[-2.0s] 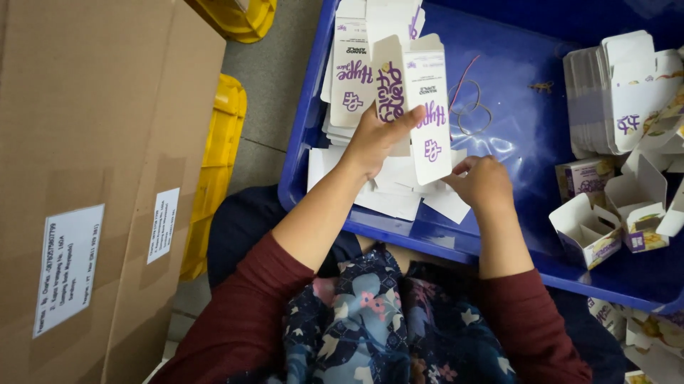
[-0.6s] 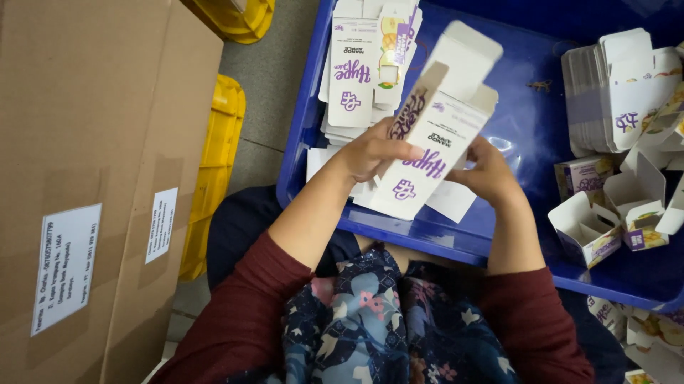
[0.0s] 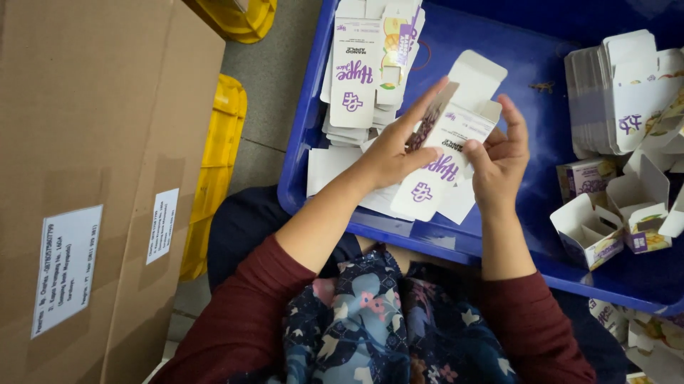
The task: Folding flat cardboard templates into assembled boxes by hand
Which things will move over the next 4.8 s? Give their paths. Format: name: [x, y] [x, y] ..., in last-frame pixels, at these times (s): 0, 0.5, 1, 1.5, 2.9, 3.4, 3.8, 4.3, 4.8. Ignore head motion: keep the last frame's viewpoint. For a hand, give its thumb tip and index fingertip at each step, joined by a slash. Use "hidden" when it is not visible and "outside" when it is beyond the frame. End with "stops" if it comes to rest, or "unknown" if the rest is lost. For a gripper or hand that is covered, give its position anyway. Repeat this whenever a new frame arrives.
white and purple Hype juice carton: [449, 139] [441, 160] [433, 173] [434, 172] [431, 172] [430, 172] [426, 157] [452, 148] [444, 98]
left hand: [444, 147]/[445, 77] [443, 153]/[445, 129] [445, 164]/[451, 142] [447, 170]/[442, 109] [446, 158]/[460, 117] [442, 159]/[449, 128] [424, 120]/[433, 103] [416, 101]/[432, 106] [430, 126]/[412, 90]
right hand: [470, 143]/[508, 97] [459, 151]/[467, 145] [502, 146]/[474, 137] [477, 150]/[474, 129] [452, 159]/[460, 132] [451, 154]/[456, 131] [487, 144]/[482, 103] [432, 164]/[452, 124] [444, 181]/[456, 168]

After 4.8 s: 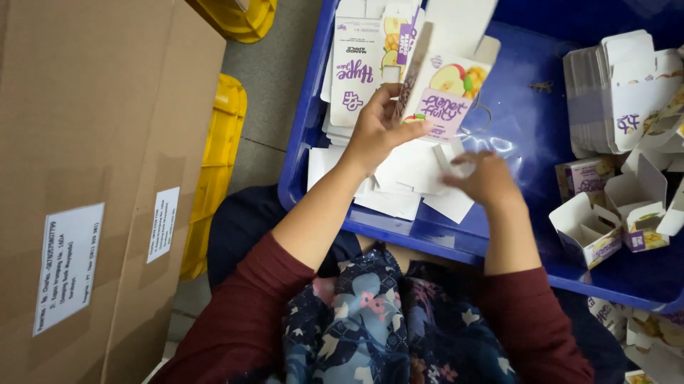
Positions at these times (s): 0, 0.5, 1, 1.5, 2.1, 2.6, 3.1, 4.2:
white and purple Hype juice carton: [444, 96] [429, 89] [430, 114] [435, 141] [437, 134] [434, 131] [439, 138] [443, 144]
folded white cardboard insert: [450, 156] [464, 135] [570, 98] [499, 163] [501, 168] [496, 160] hidden hidden
left hand: [429, 124]/[411, 88] [400, 99]/[405, 93] [396, 96]/[412, 96] [415, 119]/[416, 98] [416, 115]/[420, 96] [420, 123]/[416, 92] [430, 147]/[426, 98] [433, 144]/[431, 101]
right hand: [443, 180]/[455, 166] [456, 163]/[480, 135] [557, 131]/[602, 88] [505, 185]/[499, 146] [521, 170]/[501, 148] [514, 165]/[505, 127] [494, 184]/[485, 154] [475, 160]/[473, 151]

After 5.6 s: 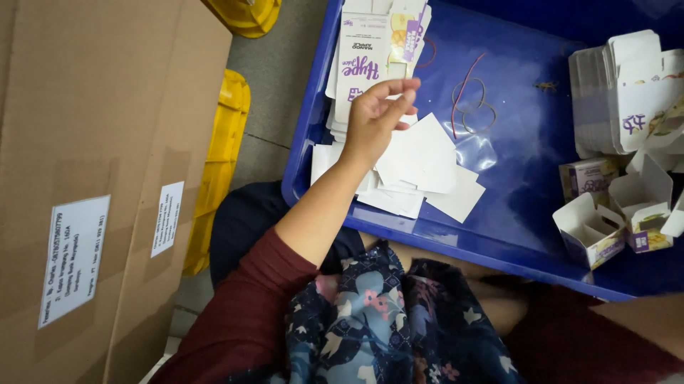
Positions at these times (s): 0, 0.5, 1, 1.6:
left hand: [413, 93]/[416, 83] [401, 85]/[393, 92] [338, 72]/[364, 86] [327, 75]/[361, 81]

